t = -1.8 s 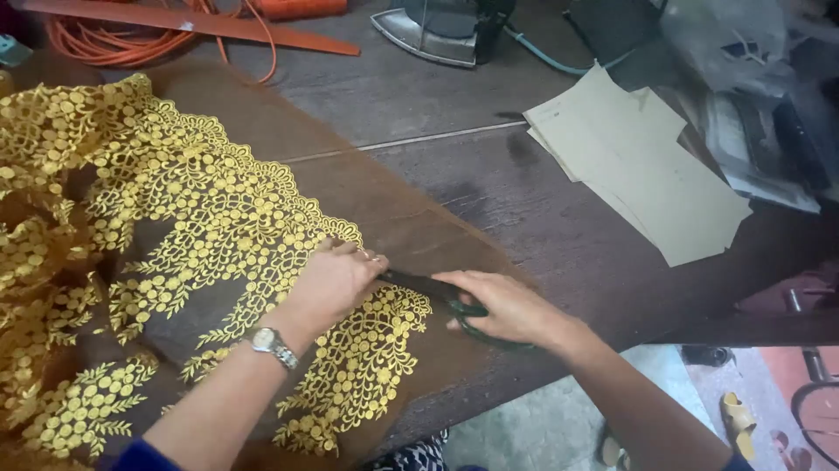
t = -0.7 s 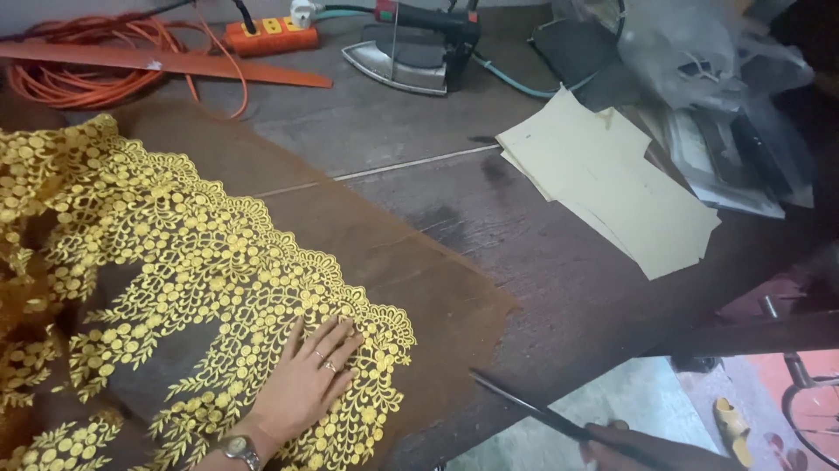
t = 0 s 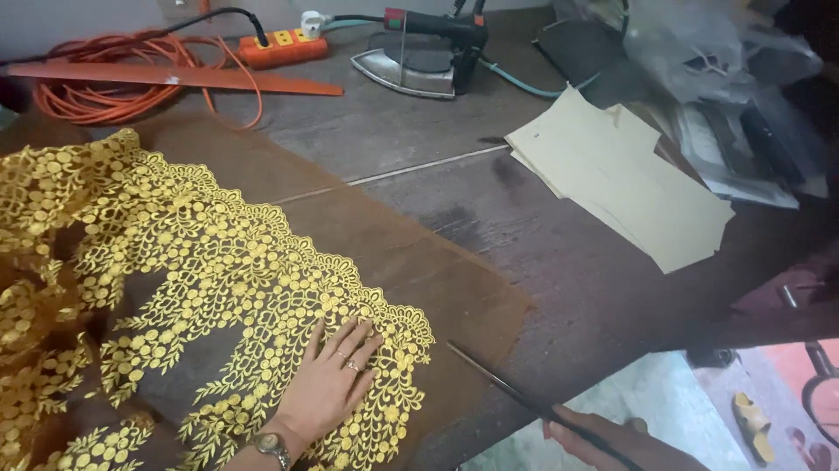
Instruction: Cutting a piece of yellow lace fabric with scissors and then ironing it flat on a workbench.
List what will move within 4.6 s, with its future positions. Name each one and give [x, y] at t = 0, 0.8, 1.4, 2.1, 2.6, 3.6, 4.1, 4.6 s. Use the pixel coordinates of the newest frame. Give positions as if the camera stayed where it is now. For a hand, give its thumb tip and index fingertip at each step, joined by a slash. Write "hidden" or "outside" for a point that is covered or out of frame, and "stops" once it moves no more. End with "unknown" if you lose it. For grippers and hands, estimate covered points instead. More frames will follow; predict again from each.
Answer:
large black scissors: [545, 411] [538, 418] [542, 427] [529, 421] [518, 433] [509, 443] [498, 447] [494, 451]
left hand: [378, 374]/[382, 337] [376, 374]/[381, 337] [375, 377]/[381, 338] [376, 373]/[381, 336] [392, 364]/[407, 334] [387, 365]/[414, 343] stops
right hand: [558, 449]/[547, 414] [571, 459]/[546, 431] [542, 440]/[542, 433] [524, 428]/[527, 432] [515, 443]/[514, 450] [508, 441]/outside [493, 454]/outside [484, 457]/outside

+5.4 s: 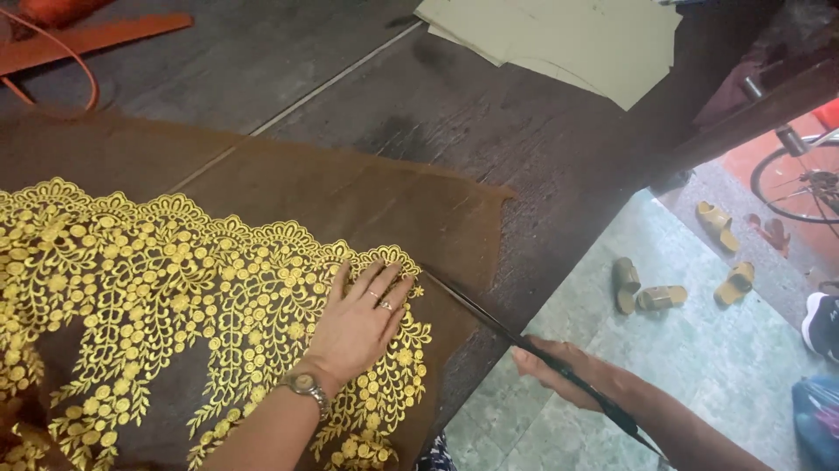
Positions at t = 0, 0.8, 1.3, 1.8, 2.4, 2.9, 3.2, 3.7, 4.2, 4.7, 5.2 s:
large black scissors: [519, 341] [518, 345] [518, 347] [517, 346] [520, 348] [521, 347] [521, 348] [529, 343] [555, 321] [515, 164] [493, 115]
right hand: [516, 351]/[516, 372] [517, 356]/[512, 378] [516, 358]/[511, 375] [514, 351]/[512, 380] [514, 356]/[516, 377] [511, 357]/[529, 376] [511, 357]/[529, 376] [564, 384]/[532, 352] [570, 342]/[557, 343] [508, 190]/[528, 174] [500, 143]/[508, 115]

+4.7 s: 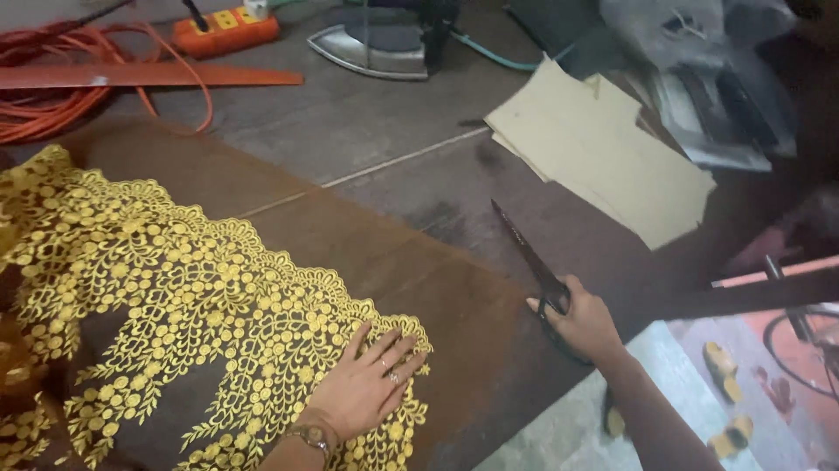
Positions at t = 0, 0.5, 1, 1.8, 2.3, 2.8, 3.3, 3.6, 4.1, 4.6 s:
large black scissors: [543, 277] [532, 224] stops
left hand: [410, 390]/[426, 354] [409, 394]/[427, 354] [305, 393]/[296, 355] [204, 446]/[166, 414] stops
right hand: [532, 300]/[552, 288] [533, 251]/[545, 226] [537, 242]/[540, 212] [464, 233]/[457, 208] [435, 246]/[436, 214] stops

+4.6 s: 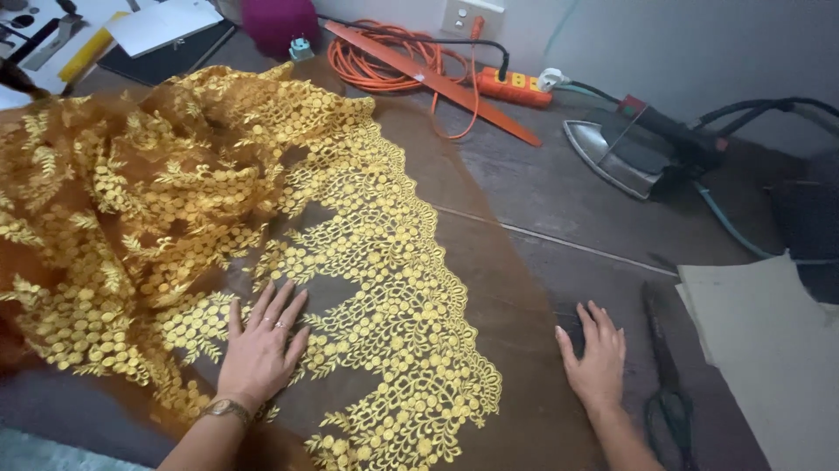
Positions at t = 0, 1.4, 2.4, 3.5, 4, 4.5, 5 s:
steam iron with black and red handle: [637, 153] [597, 188] [386, 260] [377, 255] stops
right hand: [559, 332]/[578, 308] [594, 172]/[615, 176] [364, 258]/[400, 239] [349, 236]/[385, 244] [352, 236]/[382, 240] stops

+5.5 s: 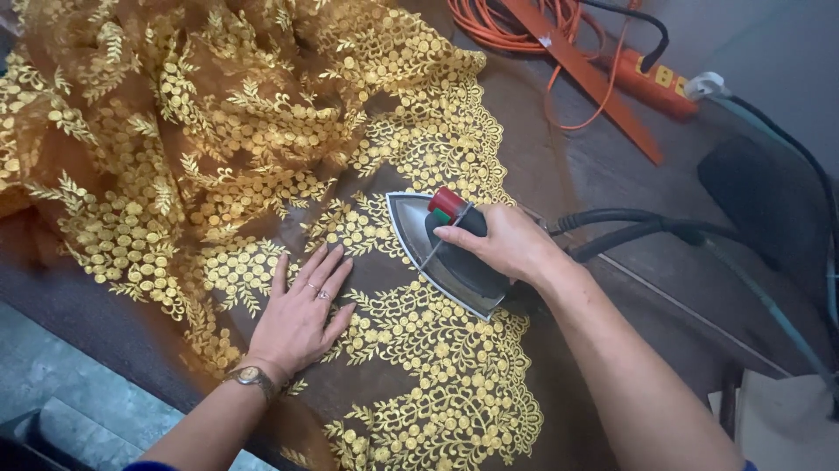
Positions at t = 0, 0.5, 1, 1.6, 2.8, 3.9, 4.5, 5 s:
steam iron with black and red handle: [455, 253] [456, 252] [458, 262] [465, 283] [459, 275] [462, 275] [462, 268] [448, 297]
right hand: [441, 225]/[468, 234] [440, 225]/[468, 239] [438, 235]/[470, 256] [455, 260]/[485, 280] [440, 246]/[479, 272] [445, 245]/[471, 269] [445, 237]/[468, 264] [431, 272]/[456, 296]

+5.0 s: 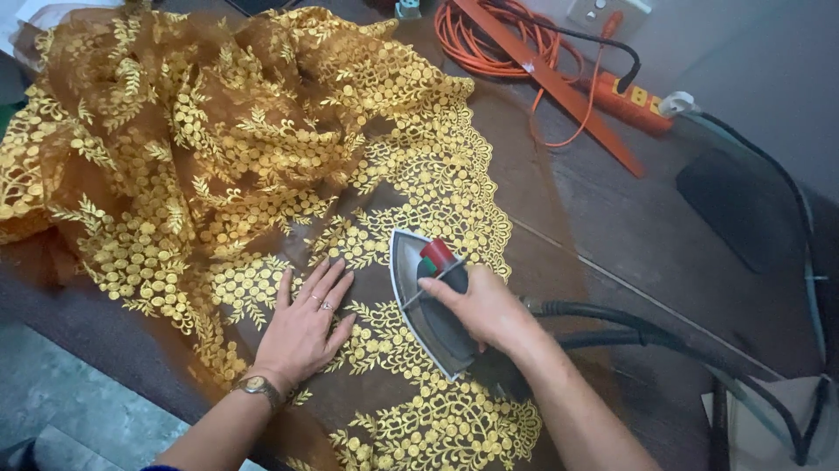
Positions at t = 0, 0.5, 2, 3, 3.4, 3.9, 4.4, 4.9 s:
steam iron with black and red handle: [442, 305] [437, 303] [480, 306] [463, 280] [459, 241] [429, 274] [443, 259] [482, 260]
right hand: [425, 282]/[450, 304] [419, 278]/[443, 294] [465, 287]/[476, 300] [448, 260]/[472, 277] [442, 207]/[476, 231] [408, 262]/[436, 261] [426, 236]/[457, 245] [465, 229]/[500, 255]

